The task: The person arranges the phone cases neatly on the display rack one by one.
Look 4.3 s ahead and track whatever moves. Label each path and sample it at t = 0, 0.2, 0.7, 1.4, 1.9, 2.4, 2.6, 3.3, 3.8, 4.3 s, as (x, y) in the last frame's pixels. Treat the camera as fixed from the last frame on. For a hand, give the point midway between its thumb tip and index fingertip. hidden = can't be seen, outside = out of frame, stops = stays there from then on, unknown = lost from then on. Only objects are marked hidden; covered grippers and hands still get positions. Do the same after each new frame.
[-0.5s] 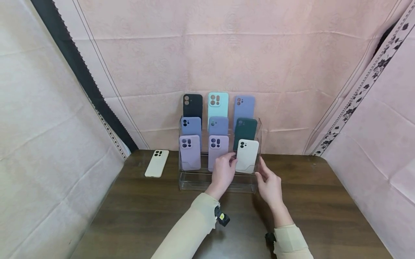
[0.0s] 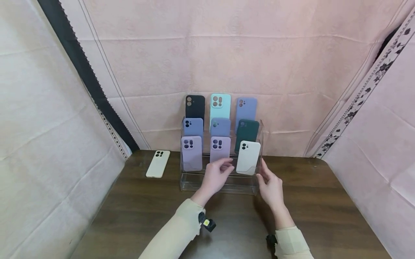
cream phone case with large camera cutout: (158, 164) (158, 164) (158, 164) (159, 163) (158, 168) (158, 173) (156, 174) (153, 172) (151, 168) hidden
left hand: (231, 164) (219, 168) (159, 155) (157, 163) (155, 168) (150, 171) (147, 172) stops

